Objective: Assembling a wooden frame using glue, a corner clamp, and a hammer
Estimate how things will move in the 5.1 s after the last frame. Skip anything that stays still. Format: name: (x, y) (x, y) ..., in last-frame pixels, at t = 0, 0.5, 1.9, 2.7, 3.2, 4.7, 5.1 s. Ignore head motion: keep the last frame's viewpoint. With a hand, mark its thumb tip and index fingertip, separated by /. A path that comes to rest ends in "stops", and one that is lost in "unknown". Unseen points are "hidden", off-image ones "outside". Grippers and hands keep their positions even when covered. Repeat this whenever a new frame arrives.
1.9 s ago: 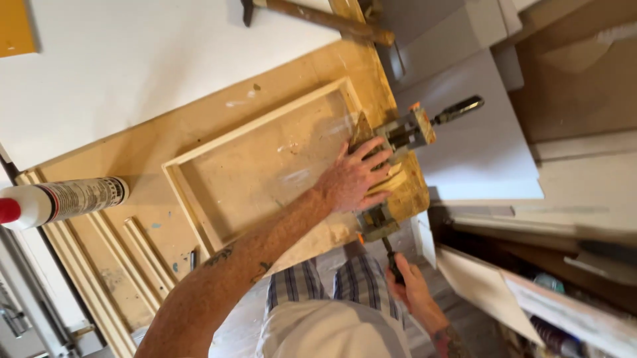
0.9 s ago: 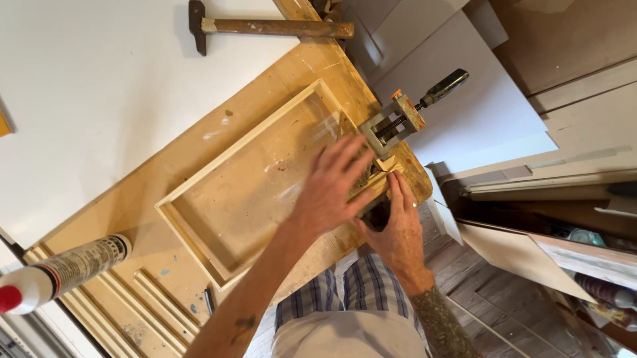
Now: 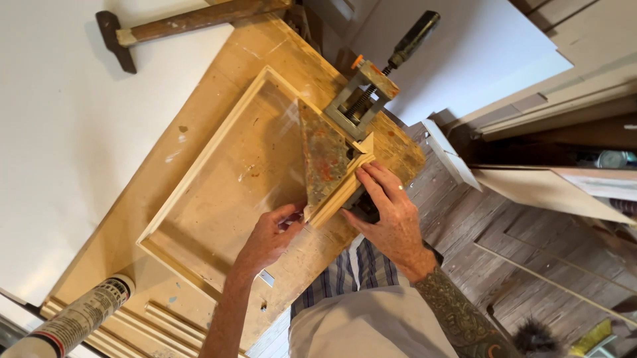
rectangular wooden frame: (254, 194) (253, 189) (255, 184) (260, 177) (259, 182) (256, 190) (253, 191)
short mitered wood molding piece: (340, 194) (343, 194) (355, 159) (365, 151) (366, 154) (362, 164) (339, 195)
left hand: (299, 223)/(307, 211) (297, 225)/(302, 212) (342, 182)/(356, 147) (349, 187)/(361, 140) (340, 195)/(358, 151) (338, 191)/(354, 161) (291, 226)/(300, 222)

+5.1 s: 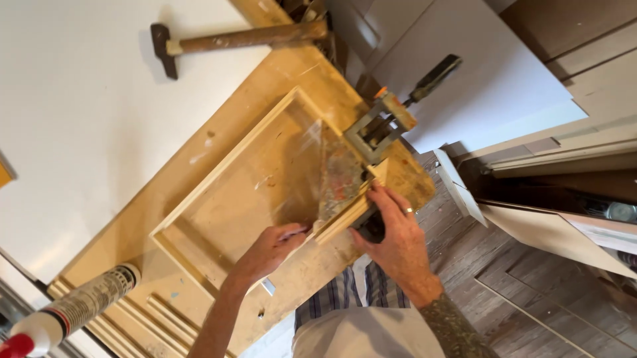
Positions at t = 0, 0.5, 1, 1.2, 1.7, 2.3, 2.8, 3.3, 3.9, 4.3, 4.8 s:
black clamp screw handle: hidden hidden hidden hidden hidden hidden hidden (427, 268) (423, 271) (451, 266) (454, 268)
short mitered wood molding piece: (348, 214) (348, 214) (348, 213) (346, 213) (346, 211) (366, 188) (372, 179) (368, 188) (374, 186) stops
left hand: (298, 237)/(306, 235) (307, 242)/(311, 230) (307, 242)/(309, 229) (306, 240)/(309, 226) (310, 238)/(307, 228) (364, 215)/(375, 175) (366, 215)/(376, 170) (365, 216)/(376, 169) (366, 215)/(379, 170) (369, 216)/(380, 171) (369, 211)/(383, 173)
right hand: (353, 231)/(370, 194) (351, 228)/(371, 194) (350, 226)/(369, 193) (352, 226)/(369, 191) (353, 228)/(372, 190) (354, 226)/(373, 189) (357, 231)/(375, 187) (416, 285)/(427, 258) (416, 278)/(415, 256) (437, 248)/(432, 223) (417, 207)/(423, 164)

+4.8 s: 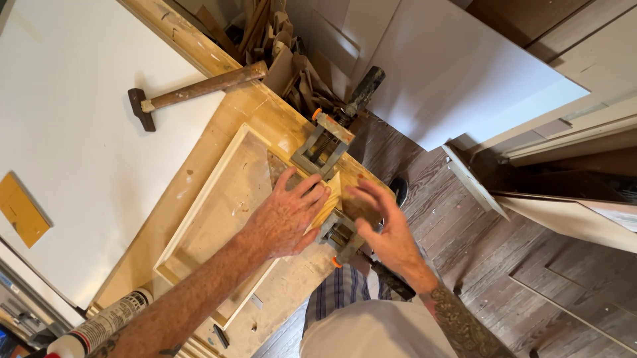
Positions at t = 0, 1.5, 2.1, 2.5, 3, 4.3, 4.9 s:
short mitered wood molding piece: (324, 206) (335, 203) (323, 192) (327, 213) stops
left hand: (317, 232)/(326, 195) (328, 226)/(315, 207) (334, 237)/(345, 192) (331, 232)/(329, 229) (321, 241)/(312, 209) (327, 201)/(320, 215) (317, 208)/(315, 213)
right hand: (357, 224)/(360, 183) (378, 285)/(398, 278) (367, 285)/(390, 284) (360, 215)/(368, 199) (344, 178)/(341, 164) (369, 118)/(344, 96) (364, 115)/(373, 104)

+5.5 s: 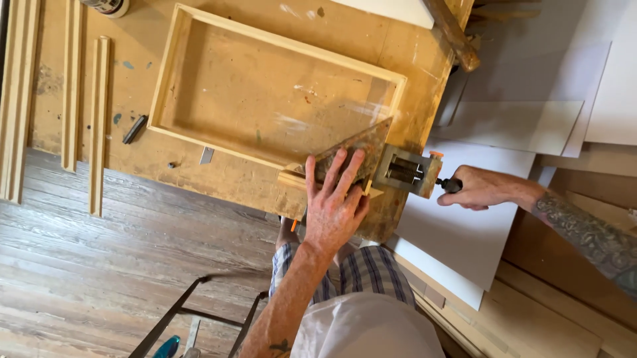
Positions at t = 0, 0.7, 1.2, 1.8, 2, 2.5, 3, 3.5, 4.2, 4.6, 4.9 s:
black clamp screw handle: (466, 187) (465, 183) (475, 187) (475, 187) (475, 187) (465, 182) (469, 181) (466, 179) (466, 182) (462, 176) (488, 190)
left hand: (365, 189)/(358, 191) (367, 188)/(361, 189) (367, 185)/(360, 190) (368, 188)/(361, 192) (366, 191)/(361, 192) (366, 189)/(361, 192) (367, 190)/(359, 195) (368, 184)/(369, 185) (366, 185)/(362, 190) (377, 197)/(368, 178) (357, 197)/(347, 201)
right hand: (439, 206)/(468, 208) (447, 174)/(466, 186) (386, 199)/(404, 204) (375, 191)/(382, 200) (434, 173)/(443, 164) (448, 181)/(464, 182) (447, 186)/(461, 182) (451, 184)/(463, 184) (444, 189)/(455, 191) (443, 185)/(451, 164) (455, 223)/(461, 220)

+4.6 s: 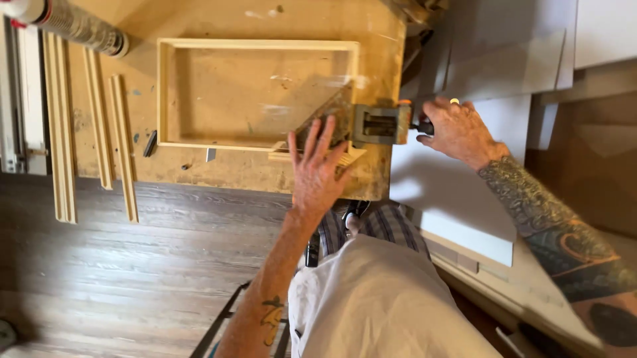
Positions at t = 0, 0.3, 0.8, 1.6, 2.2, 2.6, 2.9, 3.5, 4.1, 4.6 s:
black clamp screw handle: (313, 251) (313, 251) (315, 254) (313, 242) (309, 234) (308, 241) (310, 238) (312, 241) (312, 241) (316, 236)
black clamp screw handle: (438, 127) (452, 130) (443, 133) (441, 138) (446, 123) stops
short mitered wood molding piece: (314, 156) (314, 156) (314, 156) (314, 156) (314, 156) (314, 156) (314, 156) (314, 156) (314, 156) (332, 151)
left hand: (358, 160)/(346, 145) (339, 162)/(330, 167) (331, 241)/(338, 249) (325, 242)/(322, 248) (329, 235)/(319, 231) (322, 247)/(315, 237) (325, 244)/(307, 227) (300, 188)/(300, 184) (343, 157)/(352, 143) (326, 167)/(349, 151)
right hand: (423, 140)/(426, 119) (430, 166)/(435, 162) (426, 145)/(436, 118) (421, 150)/(445, 151) (380, 175)/(388, 162) (347, 159)/(356, 152) (345, 180)/(349, 163) (363, 223)/(354, 240) (334, 259)/(313, 266) (305, 227)/(301, 225)

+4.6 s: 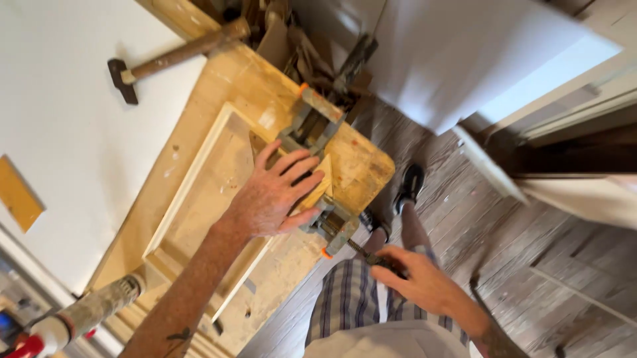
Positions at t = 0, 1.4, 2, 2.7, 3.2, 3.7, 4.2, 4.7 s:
rectangular wooden frame: (229, 211) (223, 222) (236, 209) (238, 216) (240, 219) (232, 224) (230, 222) (231, 218)
short mitered wood molding piece: (316, 189) (302, 203) (300, 213) (302, 211) (306, 208) (311, 195) (310, 196) (316, 190)
left hand: (322, 210)/(322, 177) (310, 212)/(314, 172) (261, 258)/(267, 244) (271, 259)/(280, 249) (274, 223)/(272, 204) (308, 213)/(315, 178) (308, 218)/(314, 176) (311, 212)/(317, 170)
right hand: (372, 268)/(372, 265) (353, 272)/(378, 261) (322, 188)/(324, 170) (313, 180)/(315, 173) (334, 163)/(333, 163) (352, 191)/(343, 179) (367, 259)/(384, 256) (368, 272)/(380, 266)

